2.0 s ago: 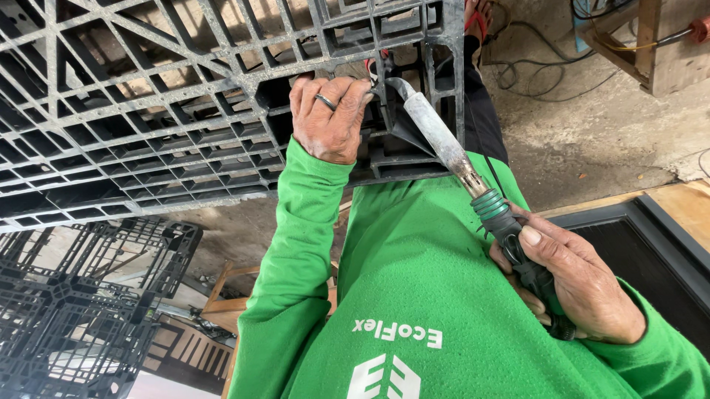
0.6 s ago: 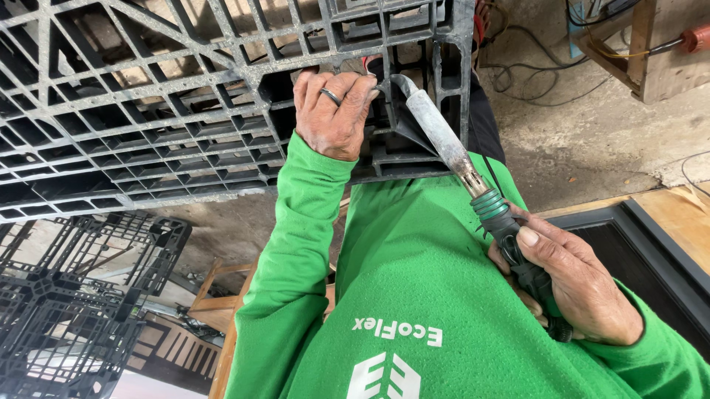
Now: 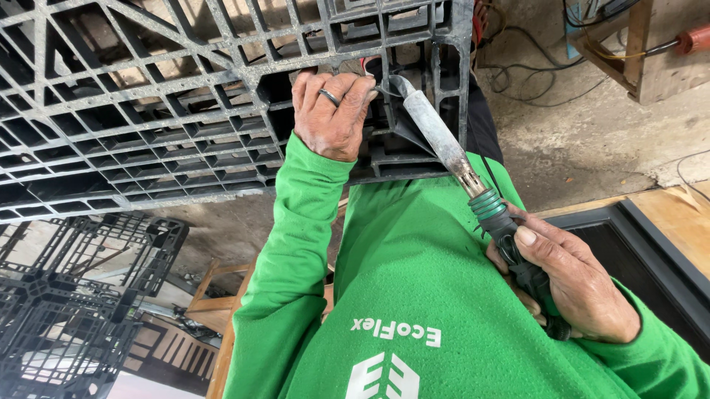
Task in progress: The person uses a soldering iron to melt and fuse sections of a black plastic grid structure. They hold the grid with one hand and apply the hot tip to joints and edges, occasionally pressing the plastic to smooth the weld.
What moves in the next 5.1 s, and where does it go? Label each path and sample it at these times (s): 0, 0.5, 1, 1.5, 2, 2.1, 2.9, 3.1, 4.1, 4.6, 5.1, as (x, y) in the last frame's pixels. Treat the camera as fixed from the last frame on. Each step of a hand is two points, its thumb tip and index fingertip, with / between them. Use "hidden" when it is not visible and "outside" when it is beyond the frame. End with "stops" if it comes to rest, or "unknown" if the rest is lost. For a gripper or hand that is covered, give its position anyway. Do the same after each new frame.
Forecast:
soldering iron with green and black handle: (475, 188) (514, 172) (528, 143) (545, 126) (572, 89) (577, 81) (581, 76) (579, 77) (567, 148) (555, 152) (547, 156)
left hand: (369, 92)/(368, 76) (369, 101)/(369, 89) (364, 105)/(375, 90) (367, 106)/(382, 88) (379, 107)/(387, 88) (382, 107)/(389, 89) (383, 102)/(393, 85) (383, 99)/(393, 81) (379, 107)/(394, 89) (384, 97)/(392, 82) (382, 100)/(393, 82)
right hand: (530, 233)/(491, 211) (545, 217)/(543, 177) (571, 193)/(561, 152) (598, 169)/(582, 129) (644, 121)/(613, 86) (657, 109)/(620, 74) (669, 108)/(627, 67) (667, 110)/(626, 67) (600, 217)/(585, 177) (591, 214)/(574, 180) (588, 213)/(567, 168)

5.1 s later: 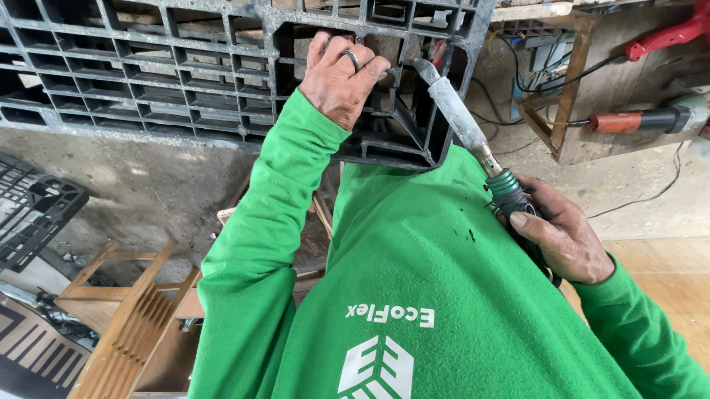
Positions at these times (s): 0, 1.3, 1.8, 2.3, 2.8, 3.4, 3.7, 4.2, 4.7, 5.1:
soldering iron with green and black handle: (493, 167) (485, 159) (466, 159) (460, 160) (467, 177) (460, 172) (460, 171) (500, 145) (516, 103) (515, 90)
left hand: (366, 78)/(382, 62) (372, 75)/(380, 61) (375, 67)/(379, 52) (377, 67)/(379, 52) (373, 68)/(382, 54) (375, 71)/(380, 55) (376, 71)/(381, 55) (378, 69)/(383, 54) (367, 75)/(385, 52) (374, 75)/(382, 54)
right hand: (517, 219)/(504, 182) (522, 203)/(497, 180) (495, 203)/(474, 180) (492, 203)/(469, 194) (497, 227)/(472, 217) (487, 215)/(468, 226) (490, 217)/(471, 220) (541, 215)/(526, 157) (601, 145)/(548, 116) (588, 142)/(547, 110)

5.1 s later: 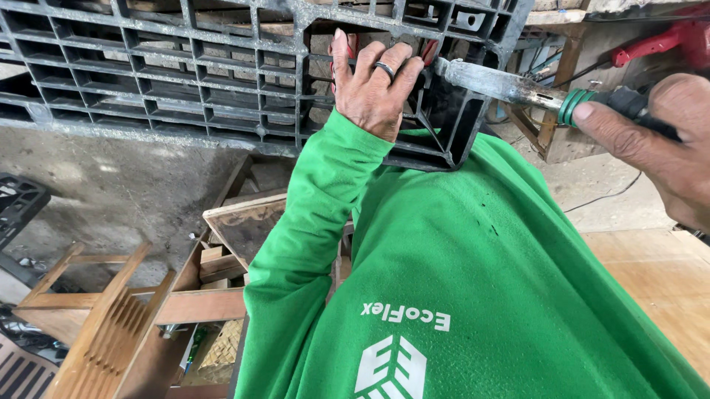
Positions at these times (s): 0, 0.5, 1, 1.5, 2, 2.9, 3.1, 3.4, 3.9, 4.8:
soldering iron with green and black handle: (549, 100) (545, 98) (546, 84) (538, 103) (544, 100) (534, 109) (543, 110) (594, 122) (559, 172) (566, 159)
left hand: (404, 79)/(416, 58) (410, 80)/(408, 57) (406, 76)/(407, 57) (421, 76)/(412, 58) (426, 77)/(415, 64) (423, 76)/(414, 62) (423, 77)/(415, 64) (424, 80)/(418, 67) (428, 87)/(420, 73) (426, 87)/(421, 73)
right hand: (618, 152)/(584, 121) (648, 132)/(590, 93) (669, 81)/(619, 58) (647, 82)/(597, 72) (659, 79)/(600, 58) (638, 90)/(585, 75) (653, 97)/(605, 75) (660, 157)/(652, 101) (600, 197)/(561, 178) (585, 207)/(590, 153)

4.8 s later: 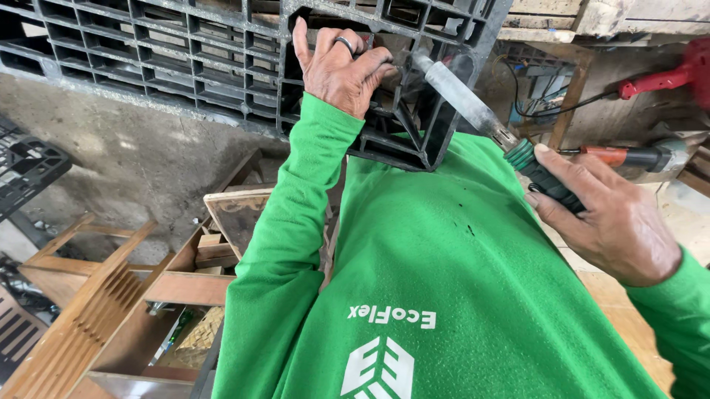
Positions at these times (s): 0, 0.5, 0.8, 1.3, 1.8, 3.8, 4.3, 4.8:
soldering iron with green and black handle: (506, 141) (522, 69) (520, 50) outside outside outside stops
left hand: (394, 72)/(388, 55) (386, 71)/(381, 56) (386, 75)/(378, 59) (405, 69)/(397, 51) (421, 60)/(413, 45) (373, 110)/(377, 90) (375, 84)/(382, 69) (371, 81)/(374, 65)
right hand: (535, 204)/(543, 149) (571, 90)/(563, 51) (539, 60)/(538, 10) (689, 69)/outside (700, 15)/outside unknown

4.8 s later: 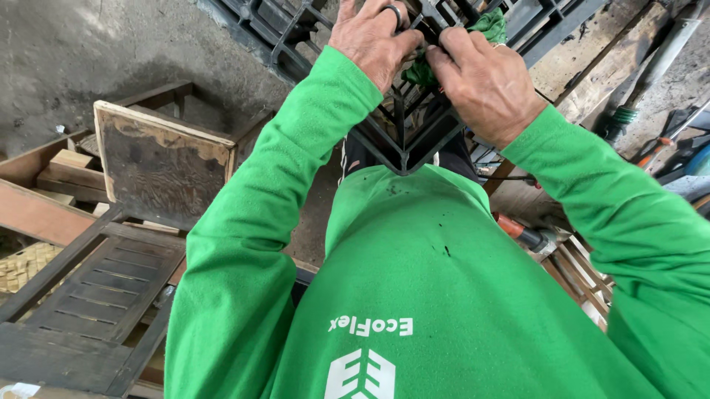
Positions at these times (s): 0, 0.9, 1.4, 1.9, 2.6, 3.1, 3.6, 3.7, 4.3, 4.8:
green cloth rag: (455, 53) (464, 74) (468, 86) (449, 59) (483, 127) (450, 112) (448, 107) stops
left hand: (406, 48)/(417, 33) (403, 50)/(411, 40) (402, 47)/(414, 35) (380, 46)/(404, 16) (406, 76)/(418, 70) (409, 84)/(411, 65) (403, 85)/(405, 69) (402, 85)/(404, 70) (405, 80)/(415, 70) (412, 80)/(419, 68)

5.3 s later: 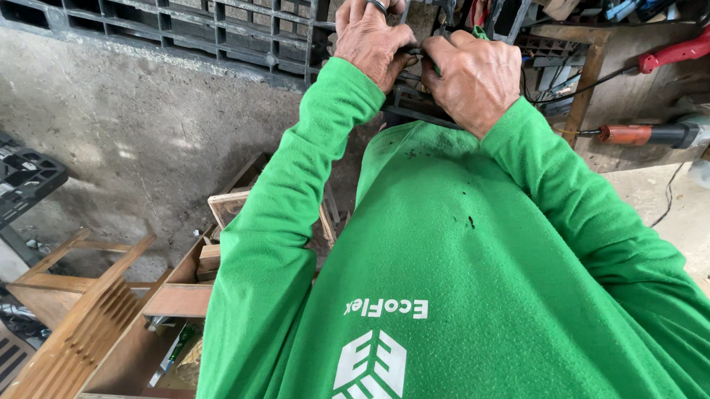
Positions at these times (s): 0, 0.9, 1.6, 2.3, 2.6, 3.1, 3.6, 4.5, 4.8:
soldering iron with green and black handle: outside outside outside outside outside outside outside (526, 119) (499, 149)
green cloth rag: (457, 50) (471, 38) (459, 48) (452, 48) (450, 54) outside hidden hidden hidden
left hand: (408, 62)/(411, 42) (414, 61)/(413, 45) (397, 46)/(420, 20) (413, 41)/(394, 25) (404, 49)/(392, 35) (388, 64)/(375, 51) (384, 53)/(368, 42) (414, 46)/(396, 29) (423, 41)/(404, 20)
right hand: (425, 67)/(434, 52) (430, 63)/(431, 56) (434, 57)/(434, 50) (432, 52)/(433, 47) (431, 58)/(432, 39) outside outside unknown

